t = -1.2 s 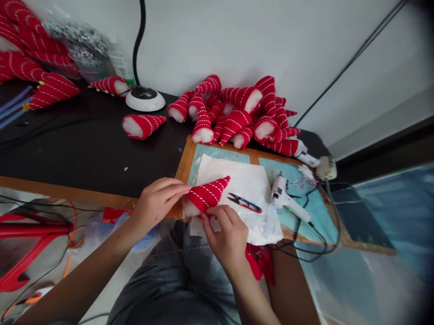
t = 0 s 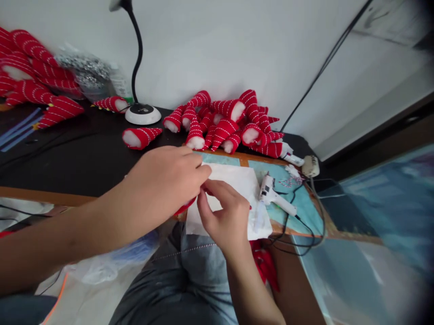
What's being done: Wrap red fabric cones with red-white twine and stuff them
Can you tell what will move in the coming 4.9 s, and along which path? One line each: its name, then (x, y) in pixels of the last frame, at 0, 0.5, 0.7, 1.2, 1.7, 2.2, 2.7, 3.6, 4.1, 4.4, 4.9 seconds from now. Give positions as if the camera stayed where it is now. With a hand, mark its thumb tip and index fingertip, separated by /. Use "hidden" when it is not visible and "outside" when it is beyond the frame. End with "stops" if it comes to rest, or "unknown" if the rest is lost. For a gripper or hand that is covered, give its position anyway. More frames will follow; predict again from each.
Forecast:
red fabric cone wrapped with red-white twine: (186, 204) (210, 217) (205, 212) (202, 211) (202, 209) (204, 212) stops
white hot glue gun: (272, 195) (272, 195) (272, 195) (272, 195) (272, 195) (272, 195) (268, 192) (252, 239) (249, 235) (252, 234) (271, 230)
left hand: (193, 182)/(192, 185) (225, 201)/(227, 205) (226, 202)/(227, 205) (220, 203)/(221, 201) (221, 204)/(222, 204) (225, 207)/(224, 206) (225, 207)/(225, 201) (225, 202)/(223, 202) stops
right hand: (202, 191)/(195, 182) (230, 209)/(227, 206) (224, 208)/(225, 206) (224, 209)/(221, 204) (228, 209)/(223, 204) (230, 208)/(226, 204) (279, 206)/(279, 190) (243, 242)/(246, 251) (241, 239)/(241, 246) (243, 239)/(244, 248) (266, 234)/(267, 237)

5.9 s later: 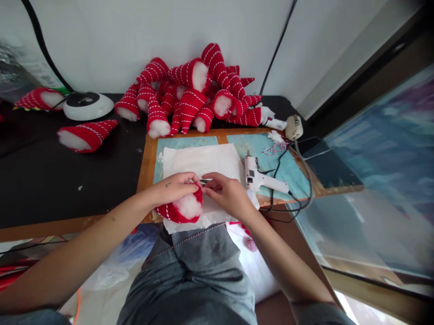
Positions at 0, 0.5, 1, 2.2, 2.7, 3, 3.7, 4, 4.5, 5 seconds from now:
right hand: (204, 190)/(201, 179) (203, 189)/(201, 188) (200, 192)/(196, 191) (208, 194)/(198, 188) (207, 196)/(199, 190) (208, 196)/(199, 191) (208, 197)/(200, 191) (208, 198)/(199, 191) (209, 197)/(202, 192) (196, 198)/(202, 183)

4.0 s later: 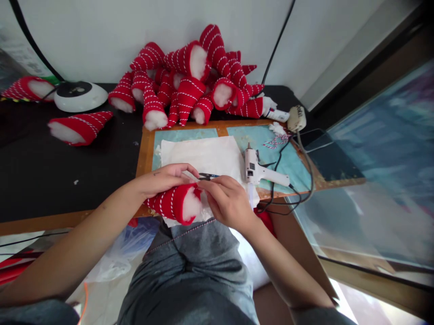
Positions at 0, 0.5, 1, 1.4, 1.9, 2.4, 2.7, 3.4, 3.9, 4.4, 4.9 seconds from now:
red fabric cone wrapped with red-white twine: (174, 202) (174, 204) (175, 205) (179, 206) (174, 206) (156, 186) (156, 185) (142, 191) (150, 193) (147, 196) (147, 190)
left hand: (197, 181)/(197, 177) (198, 182)/(198, 177) (198, 182)/(198, 177) (178, 222)/(187, 182) (177, 221)/(181, 190) (152, 193)/(156, 175) (149, 189)/(163, 181) (146, 189)/(161, 179) (152, 190)/(156, 194) (152, 187)/(153, 192) (152, 189)/(155, 186)
right hand: (207, 192)/(198, 184) (208, 191)/(201, 185) (195, 192)/(201, 176) (195, 196)/(198, 177) (195, 199)/(196, 181) (221, 194)/(221, 190) (241, 190)/(237, 195) (270, 181)/(266, 160) (155, 213)/(160, 209) (154, 204)/(156, 205) (157, 195)/(155, 199)

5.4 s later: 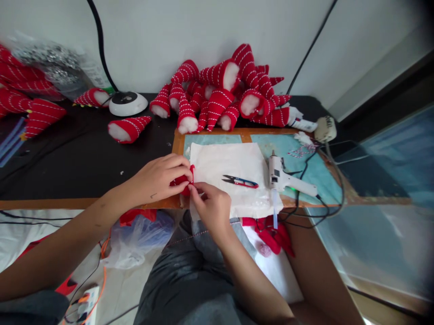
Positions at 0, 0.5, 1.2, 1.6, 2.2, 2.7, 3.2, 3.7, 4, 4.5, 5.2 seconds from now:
white hot glue gun: (282, 177) (282, 177) (279, 174) (288, 209) (216, 208) (213, 205) stops
left hand: (188, 181)/(188, 180) (183, 192)/(194, 179) (188, 189)/(190, 171) stops
right hand: (191, 186)/(188, 186) (253, 188)/(249, 179) (291, 185)/(287, 173) (271, 210)/(270, 203) (213, 216)/(217, 220) (212, 213)/(217, 218) (213, 215)/(219, 221) (213, 214)/(215, 216) stops

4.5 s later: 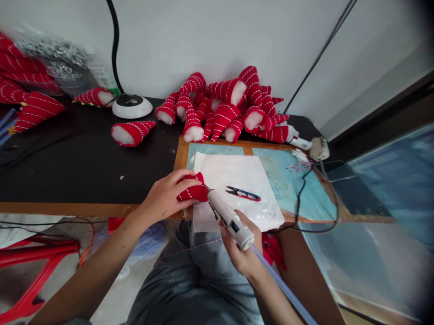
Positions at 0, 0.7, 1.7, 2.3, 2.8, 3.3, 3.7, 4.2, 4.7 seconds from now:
red fabric cone wrapped with red-white twine: (193, 190) (191, 189) (192, 193) (203, 197) stops
white hot glue gun: (230, 220) (228, 221) (293, 192) stops
left hand: (194, 196)/(198, 184) (194, 197)/(199, 182) (177, 196)/(180, 182) (180, 200)/(189, 188) (193, 208)/(191, 187) (194, 206)/(193, 187) (194, 207)/(191, 188) (200, 208)/(192, 189) (201, 210)/(193, 190)
right hand: (223, 227)/(221, 230) (221, 229)/(220, 232) (267, 191)/(264, 182) (225, 189)/(229, 197) (240, 203)/(236, 198) (232, 198)/(230, 199) (236, 204)/(236, 192) (243, 205)/(236, 200) (235, 208)/(227, 201)

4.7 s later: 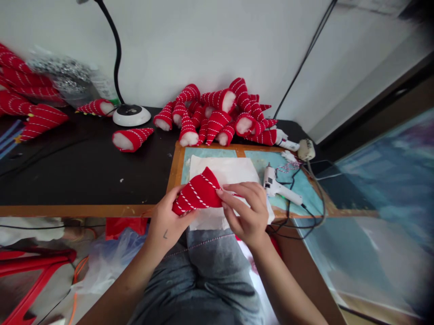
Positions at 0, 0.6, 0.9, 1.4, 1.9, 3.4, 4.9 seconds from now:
left hand: (196, 206)/(189, 188) (203, 211)/(197, 192) (203, 207)/(195, 192) (191, 204)/(193, 186) (177, 192)/(166, 162) (193, 203)/(203, 178) (201, 195)/(199, 178)
right hand: (225, 202)/(216, 193) (224, 204)/(211, 208) (233, 215)/(225, 218) (240, 210)/(237, 172) (216, 200)/(212, 189) (211, 191)/(210, 181) (213, 195)/(207, 191)

